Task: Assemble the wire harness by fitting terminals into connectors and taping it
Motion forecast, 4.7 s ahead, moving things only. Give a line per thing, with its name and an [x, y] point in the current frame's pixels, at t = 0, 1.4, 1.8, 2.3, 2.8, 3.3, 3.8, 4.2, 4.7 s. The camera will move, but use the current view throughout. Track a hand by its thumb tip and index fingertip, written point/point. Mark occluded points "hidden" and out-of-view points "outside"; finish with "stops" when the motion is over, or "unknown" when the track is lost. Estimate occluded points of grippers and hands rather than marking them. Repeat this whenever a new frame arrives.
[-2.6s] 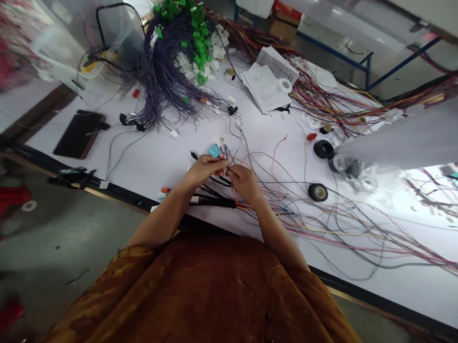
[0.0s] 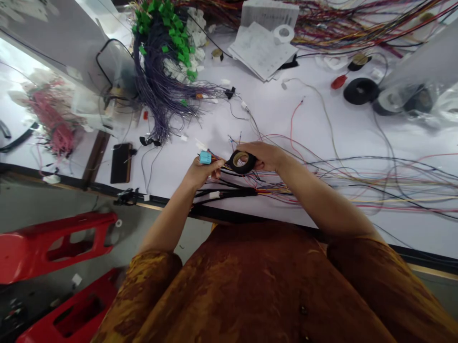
multicolored wire harness with blue connector: [250, 181] [253, 185] [253, 183] [252, 180] [261, 182] [255, 184] [258, 181] [257, 180] [265, 185]
black tape roll with tan core: hidden [250, 166] [255, 164] [240, 178] [257, 163] [238, 170] [253, 159] [261, 162] [242, 181]
left hand: [225, 161]/[224, 162] [222, 162]/[224, 169] [235, 168]/[235, 164] [238, 166]/[236, 167] [236, 163]/[234, 160] [247, 157]/[242, 161] [240, 167]/[239, 169] [245, 161]/[242, 163] [249, 160]/[243, 164]

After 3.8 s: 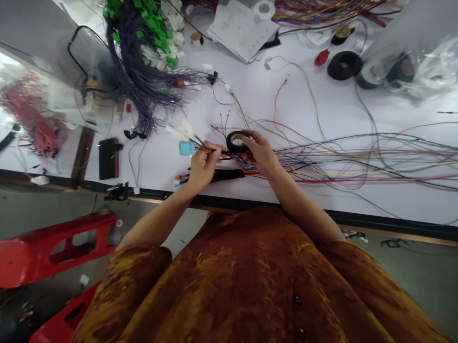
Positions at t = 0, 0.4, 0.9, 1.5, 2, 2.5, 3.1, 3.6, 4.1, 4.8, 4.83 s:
multicolored wire harness with blue connector: [242, 163] [243, 163] [251, 166] [249, 166] [244, 167] [242, 168] [244, 164] [238, 162] [238, 164] [240, 162] [241, 161]
black tape roll with tan core: [238, 142] [246, 145] [227, 165] [229, 143] [246, 151] [248, 154] [324, 111] [357, 106] stops
left hand: [223, 149]/[223, 153] [229, 144]/[227, 148] [232, 142]/[227, 148] [235, 165]/[237, 166] [234, 152]/[231, 151] [237, 156]/[230, 153] [233, 152]/[232, 153] [218, 141]/[218, 152] [215, 143]/[218, 144] [210, 126]/[211, 132] [210, 126]/[212, 132]
right hand: [239, 136]/[239, 132] [247, 142]/[250, 135] [225, 168]/[229, 154] [234, 141]/[237, 132] [239, 155]/[239, 137] [241, 155]/[241, 154] [304, 94]/[312, 102] [228, 155]/[224, 156] [228, 155]/[225, 147] [265, 102]/[261, 101] [273, 96]/[270, 95]

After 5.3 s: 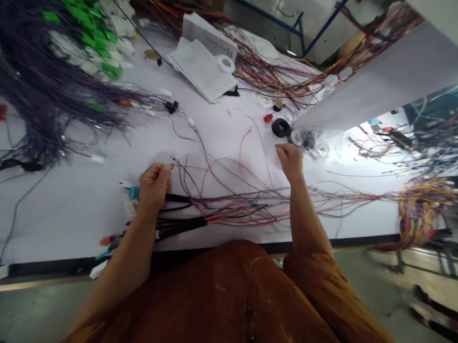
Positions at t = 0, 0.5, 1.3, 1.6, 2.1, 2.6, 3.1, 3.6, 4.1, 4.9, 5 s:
multicolored wire harness with blue connector: [208, 210] [210, 210] [215, 209] [209, 217] [204, 223] [206, 221] [203, 219] [204, 218] [203, 217] stops
red plastic connector: hidden hidden [309, 141] [228, 173] [156, 171] [150, 168] [150, 169] stops
left hand: [169, 167]/[171, 170] [174, 170]/[172, 172] [172, 167]/[172, 172] [185, 188]/[203, 179] [169, 166]/[168, 163] [160, 160]/[158, 165] [158, 159]/[163, 163] stops
right hand: [279, 149]/[275, 148] [299, 184]/[300, 181] [335, 123]/[323, 125] [241, 199]/[227, 190] [232, 216]/[224, 215] [237, 220]/[230, 217] [211, 210]/[208, 213] [211, 208]/[208, 205] [213, 206]/[210, 205] [207, 200]/[205, 203] [207, 200]/[205, 203]

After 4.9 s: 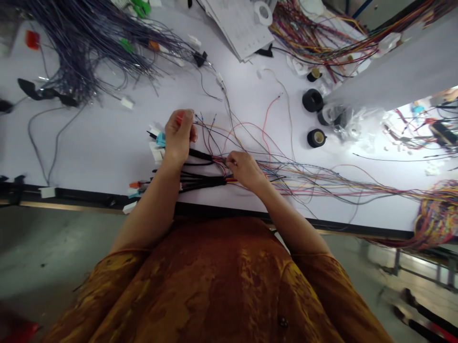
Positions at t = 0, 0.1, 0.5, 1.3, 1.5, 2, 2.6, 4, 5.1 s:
multicolored wire harness with blue connector: [227, 171] [226, 170] [225, 170] [226, 171] [227, 171] [228, 172] [227, 168] [218, 157] [216, 162]
red plastic connector: [180, 120] [179, 120] [179, 120] [179, 120] [179, 119] [180, 118] [181, 119] [190, 115] [186, 126]
left hand: [190, 107]/[191, 117] [190, 106]/[191, 117] [190, 107]/[190, 118] [189, 107]/[189, 118] [188, 108]/[190, 117] [191, 109]/[190, 114] [190, 110]/[190, 118] [185, 106]/[190, 105] [173, 94]/[190, 126]
right hand: [229, 161]/[226, 166] [229, 162]/[226, 165] [228, 167]/[224, 167] [229, 167]/[222, 163] [228, 167]/[222, 162] [235, 169]/[234, 169] [269, 149]/[263, 162] [217, 111]/[217, 117] [204, 131]/[206, 139]

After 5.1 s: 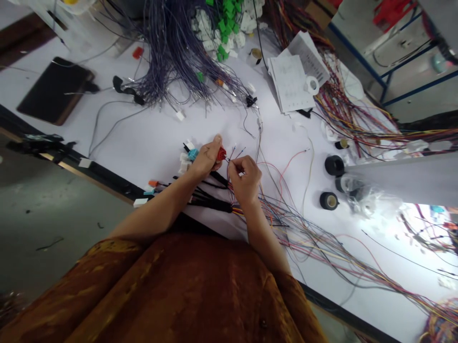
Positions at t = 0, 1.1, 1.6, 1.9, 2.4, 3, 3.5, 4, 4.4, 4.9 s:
red plastic connector: [220, 153] [227, 161] [221, 153] [221, 154] [222, 155] [224, 154] [224, 151] [226, 150] [227, 151] [230, 154]
left hand: [222, 128]/[223, 154] [232, 142]/[225, 159] [214, 132]/[223, 151] [219, 131]/[223, 152] [223, 133]/[226, 150] [225, 135]/[228, 148] [226, 140]/[230, 147] [227, 136]/[232, 147] [230, 140]/[233, 148] [234, 144]/[236, 152]
right hand: [233, 163]/[232, 170] [239, 164]/[236, 168] [262, 217]/[258, 223] [258, 216]/[256, 216] [286, 227]/[280, 240] [362, 241]/[335, 251] [252, 147]/[248, 147] [238, 157]/[240, 163] [236, 158]/[237, 167] [236, 159]/[235, 166]

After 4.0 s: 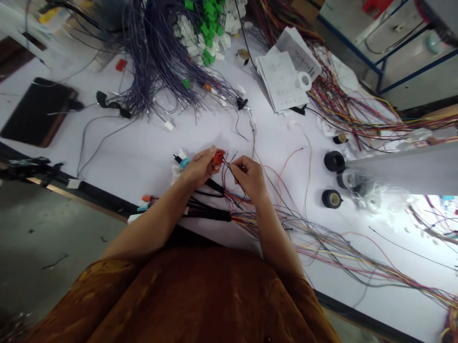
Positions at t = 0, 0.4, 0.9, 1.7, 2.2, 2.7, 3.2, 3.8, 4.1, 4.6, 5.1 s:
multicolored wire harness with blue connector: [233, 205] [233, 207] [233, 206] [235, 210] [234, 209] [234, 211] [237, 214] [234, 207] stops
red plastic connector: [218, 157] [219, 159] [222, 161] [218, 159] [217, 160] [219, 160] [218, 158] [220, 160] [220, 161] [224, 163] [225, 165]
left hand: [217, 143]/[224, 154] [220, 147]/[225, 155] [225, 151]/[228, 159] [212, 146]/[222, 155] [215, 144]/[221, 155] [217, 146]/[221, 155] [216, 147]/[222, 154] [219, 147]/[224, 157] [220, 149]/[224, 157] [225, 152]/[228, 158] [227, 153]/[229, 162]
right hand: [230, 164]/[233, 170] [228, 165]/[231, 174] [229, 166]/[229, 173] [254, 216]/[247, 212] [253, 211]/[251, 210] [259, 217]/[256, 216] [268, 218]/[267, 211] [233, 167]/[229, 169] [235, 168]/[230, 171] [232, 167]/[229, 172] [231, 172]/[226, 175]

